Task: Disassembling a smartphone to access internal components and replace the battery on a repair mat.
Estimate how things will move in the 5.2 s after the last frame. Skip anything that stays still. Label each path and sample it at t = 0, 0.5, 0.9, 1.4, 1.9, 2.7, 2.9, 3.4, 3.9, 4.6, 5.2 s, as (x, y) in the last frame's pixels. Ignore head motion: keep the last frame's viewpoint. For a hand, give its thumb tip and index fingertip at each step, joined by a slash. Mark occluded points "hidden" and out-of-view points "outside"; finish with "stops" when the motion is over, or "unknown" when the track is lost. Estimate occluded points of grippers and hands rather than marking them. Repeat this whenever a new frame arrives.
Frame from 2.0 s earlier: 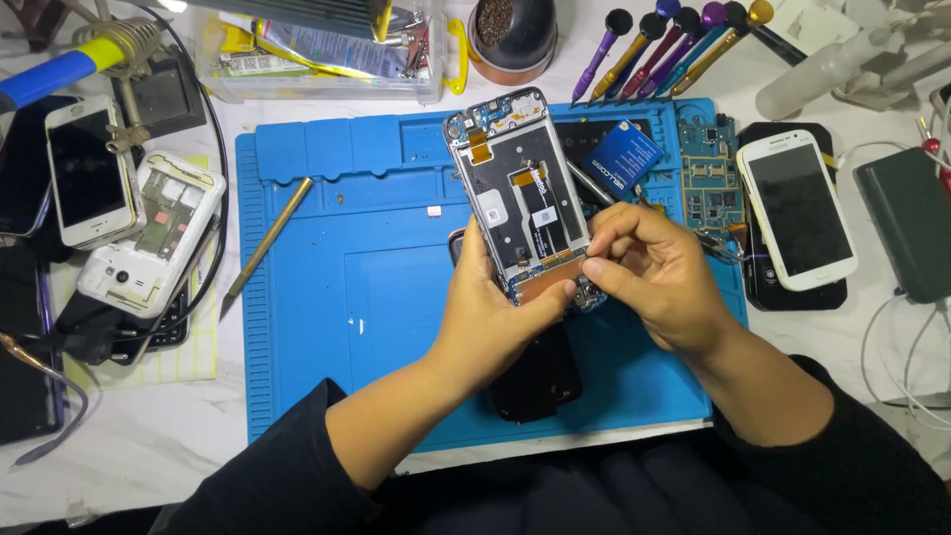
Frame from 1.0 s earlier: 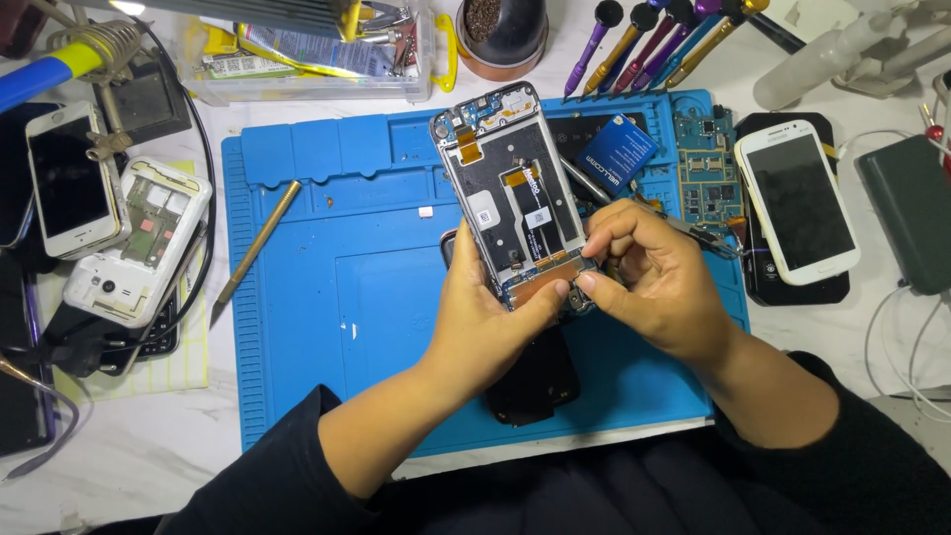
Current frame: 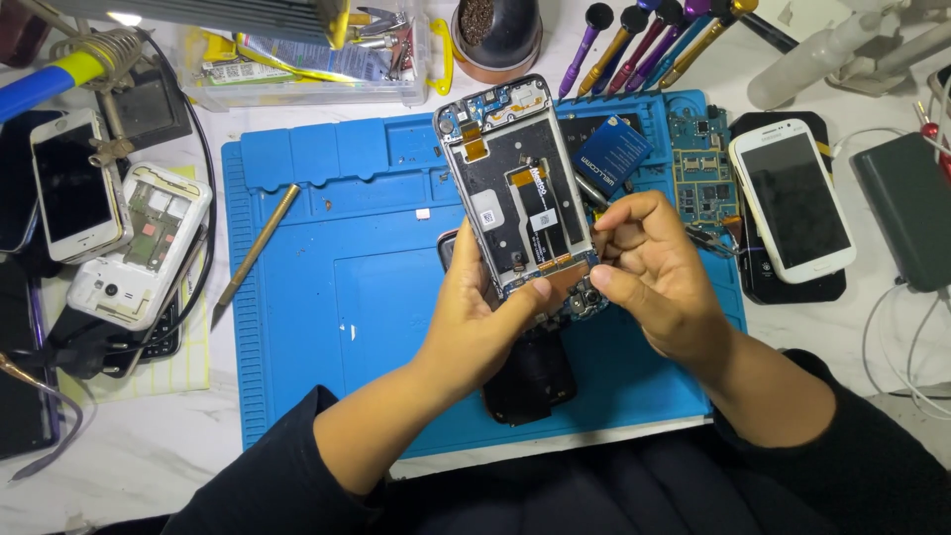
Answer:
opened smartphone chassis with circuit board: (520, 196) (554, 221) (555, 221) (511, 201) (507, 201) (492, 199) (492, 198) (493, 197) (475, 185) stops
tiny camera module with copper tab: hidden hidden hidden (575, 252) (582, 251) (593, 249) (590, 243) (587, 245) (588, 248) (556, 276) (553, 277)
left hand: (559, 283)/(516, 195) (568, 304)/(561, 228) (564, 305)/(561, 229) (533, 264)/(512, 196) (522, 255)/(496, 190) (522, 273)/(485, 202) (521, 275)/(486, 205) (522, 274)/(487, 202) (511, 261)/(470, 190) (515, 257)/(473, 188) (509, 252)/(473, 189)
right hand: (604, 268)/(611, 225) (570, 267)/(557, 261) (574, 261)/(567, 262) (582, 249)/(588, 247) (853, 332)/(842, 328) (604, 250)/(612, 248) (592, 245)/(606, 238) (588, 250)/(604, 247) (596, 253)/(608, 255) (567, 282)/(563, 286) (556, 286)/(564, 272)

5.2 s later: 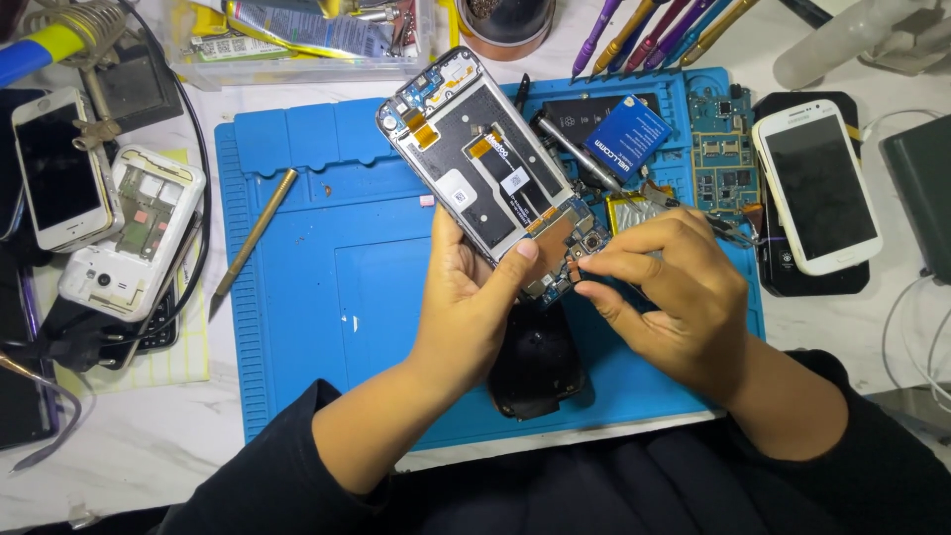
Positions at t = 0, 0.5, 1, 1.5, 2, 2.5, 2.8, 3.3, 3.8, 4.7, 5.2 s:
opened smartphone chassis with circuit board: (489, 175) (489, 172) (500, 165) (514, 169) (539, 170) (548, 167) (547, 165) (569, 167) (418, 137) (295, 132) (277, 99)
left hand: (528, 244)/(488, 175) (529, 247)/(490, 174) (566, 276)/(504, 175) (569, 281)/(513, 183) (588, 298)/(548, 197) (591, 304)/(556, 205) (588, 303)/(553, 201) (575, 298)/(550, 186) (436, 167)/(402, 105) (297, 137)/(276, 101) (320, 144)/(285, 99)
right hand: (576, 280)/(586, 266) (582, 275)/(579, 264) (587, 273)/(581, 262) (625, 266)/(659, 200) (602, 288)/(592, 217) (602, 294)/(604, 220) (610, 293)/(603, 219) (611, 292)/(632, 199) (557, 255)/(560, 235) (570, 230)/(570, 226) (559, 266)/(555, 264)

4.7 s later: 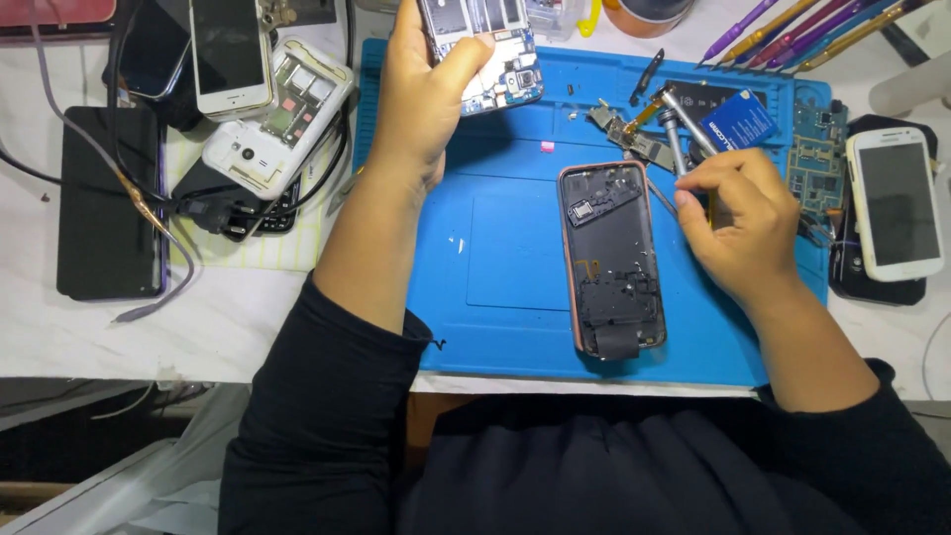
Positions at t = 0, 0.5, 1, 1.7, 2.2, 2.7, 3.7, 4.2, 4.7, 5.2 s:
opened smartphone chassis with circuit board: (478, 40) (472, 6) (500, 21) (479, 18) (479, 51) (513, 70) (495, 59) (506, 52) (505, 52) (531, 47)
left hand: (482, 44)/(470, 8) (496, 57)/(475, 9) (515, 76)/(493, 24) (495, 60)/(477, 21) (491, 77)/(472, 43) (533, 99)/(518, 61) (510, 94)/(491, 70) (515, 102)/(503, 76) (510, 89)/(501, 64) (535, 92)/(523, 50)
right hand: (682, 190)/(684, 186) (679, 214)/(675, 212) (698, 213)/(696, 214) (732, 180)/(730, 191) unknown

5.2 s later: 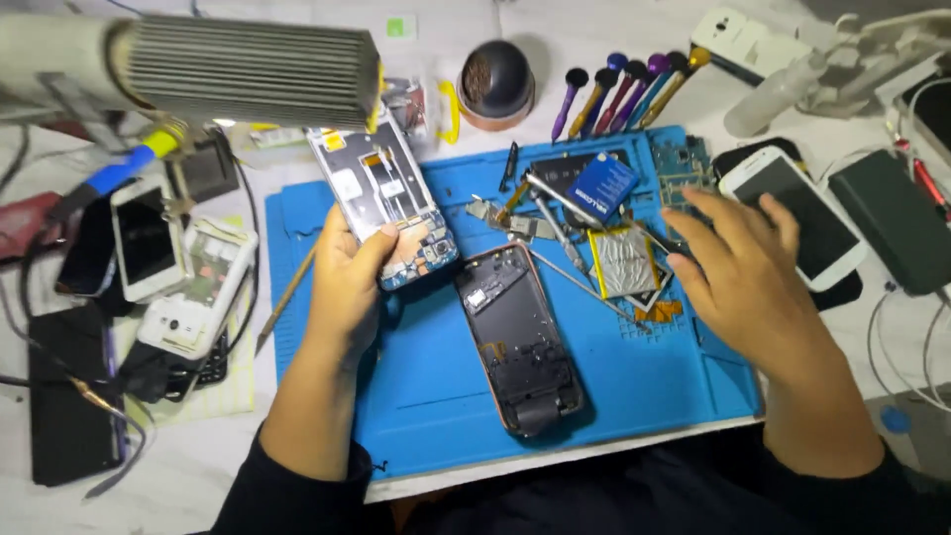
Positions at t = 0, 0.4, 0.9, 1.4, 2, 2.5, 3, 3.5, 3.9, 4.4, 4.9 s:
opened smartphone chassis with circuit board: (380, 193) (380, 210) (389, 230) (403, 234) (408, 231) (389, 244) (391, 251) (379, 257) (385, 243) (393, 226) (402, 222)
tiny camera module with copper tab: hidden (412, 293) (411, 290) (421, 295) (429, 302) (414, 283) (414, 289) (397, 280) (408, 282) (423, 283) (431, 286)
black plastic motherboard cover: (532, 391) (532, 391) (532, 391) (532, 391) (532, 391) (532, 391) (532, 397) (569, 320) (599, 267) (580, 263) (560, 292)
left hand: (392, 230)/(379, 194) (349, 239)/(375, 201) (355, 225)/(394, 200) (389, 231)/(397, 205) (401, 238)/(402, 208) (365, 228)/(359, 216) (365, 230)/(357, 222) (345, 230)/(346, 233) unknown
right hand: (677, 260)/(669, 217) (595, 212)/(573, 228) (522, 261)/(519, 266) (550, 273)/(545, 272) (560, 321)/(536, 319) (558, 306)/(544, 308) (538, 386)/(530, 340) (572, 322)/(586, 285) (606, 264)/(616, 230) (595, 244)/(595, 221) (563, 276)/(561, 257)

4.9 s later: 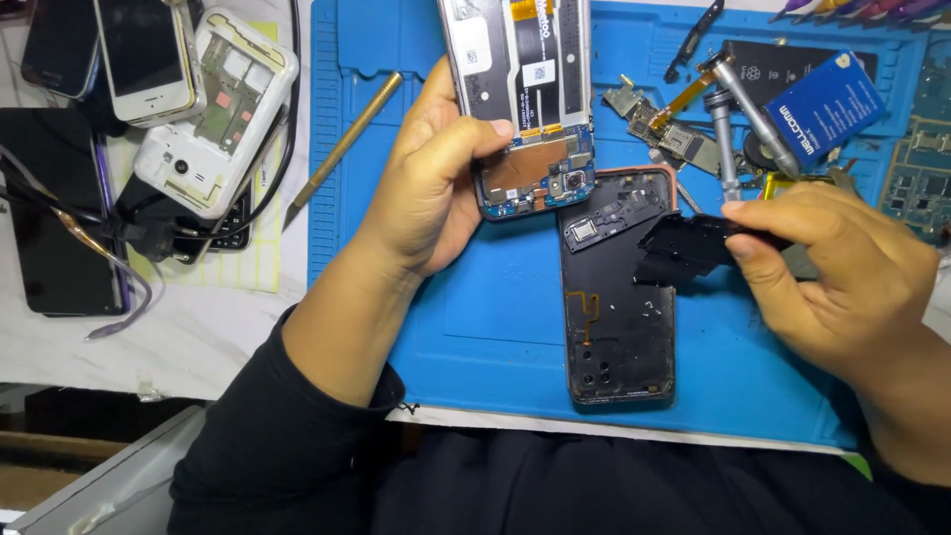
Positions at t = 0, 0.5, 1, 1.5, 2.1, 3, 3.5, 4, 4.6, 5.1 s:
opened smartphone chassis with circuit board: (523, 89) (436, 71) (418, 61) (436, 50) (445, 38) (451, 73) (462, 109) (475, 118) (484, 111) (482, 100)
tiny camera module with copper tab: (539, 201) (465, 132) (451, 120) (473, 134) (480, 135) (486, 161) (487, 168) (492, 168) (501, 169) (501, 162)
black plastic motherboard cover: (701, 247) (741, 212) (757, 166) (718, 163) (734, 166) (503, 285) stops
black loudspeaker module: (612, 220) (612, 220) (612, 220) (612, 220) (612, 220) (598, 211) (622, 229) (637, 228) (821, 114) (760, 156)
black phone back cover: (618, 287) (618, 287) (618, 287) (618, 287) (618, 287) (618, 287) (618, 287) (638, 282) (794, 187) (751, 203)
left hand: (506, 127)/(516, 54) (351, 37)/(377, 12) (311, 24)/outside (357, 43)/outside (372, 47)/(404, 3) (395, 72)/(431, 27) (404, 77)/(429, 61) (414, 82)/(433, 69) (429, 81)/(454, 64) (427, 74)/(449, 59)
right hand: (733, 234)/(739, 204) (798, 206)/(830, 163) (818, 166)/(837, 135) (780, 182)/(789, 139) (794, 182)/(809, 176) (654, 213)/(633, 210) (675, 217)/(686, 178) (694, 265)/(682, 225) (865, 160)/(900, 109) (812, 176)/(831, 142)

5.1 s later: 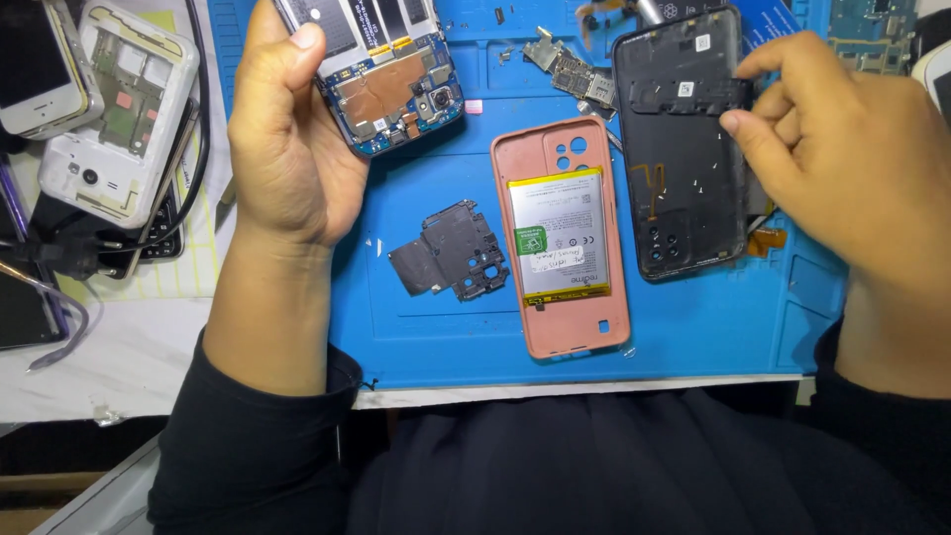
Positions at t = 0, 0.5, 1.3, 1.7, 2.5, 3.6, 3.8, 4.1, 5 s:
opened smartphone chassis with circuit board: (379, 62) (379, 70) (382, 64) (359, 30) (364, 35) (484, 67) (488, 68) (497, 74) (487, 67)
tiny camera module with copper tab: (412, 126) (409, 132) (415, 136) (404, 138) (407, 141) (493, 218) (496, 219) (500, 226) (497, 226)
silver battery with yellow edges: (560, 238) (561, 242) (629, 207) (580, 278) (549, 264) (562, 261) stops
left hand: (312, 40)/(335, 21) (313, 45)/(337, 21) (312, 42)/(347, 3) (282, 39)/outside (287, 46)/outside (413, 129)/(479, 52) (416, 133)/(481, 53) (425, 138)/(493, 62) (512, 184)/(480, 61)
right hand: (738, 110)/(751, 72) (578, 301)/(575, 220) (663, 305)/(717, 159) (603, 345)/(640, 252) (581, 319)/(579, 253) (614, 215)/(562, 204) (607, 215)/(563, 202) (630, 201)/(586, 184) (685, 182)/(634, 147)

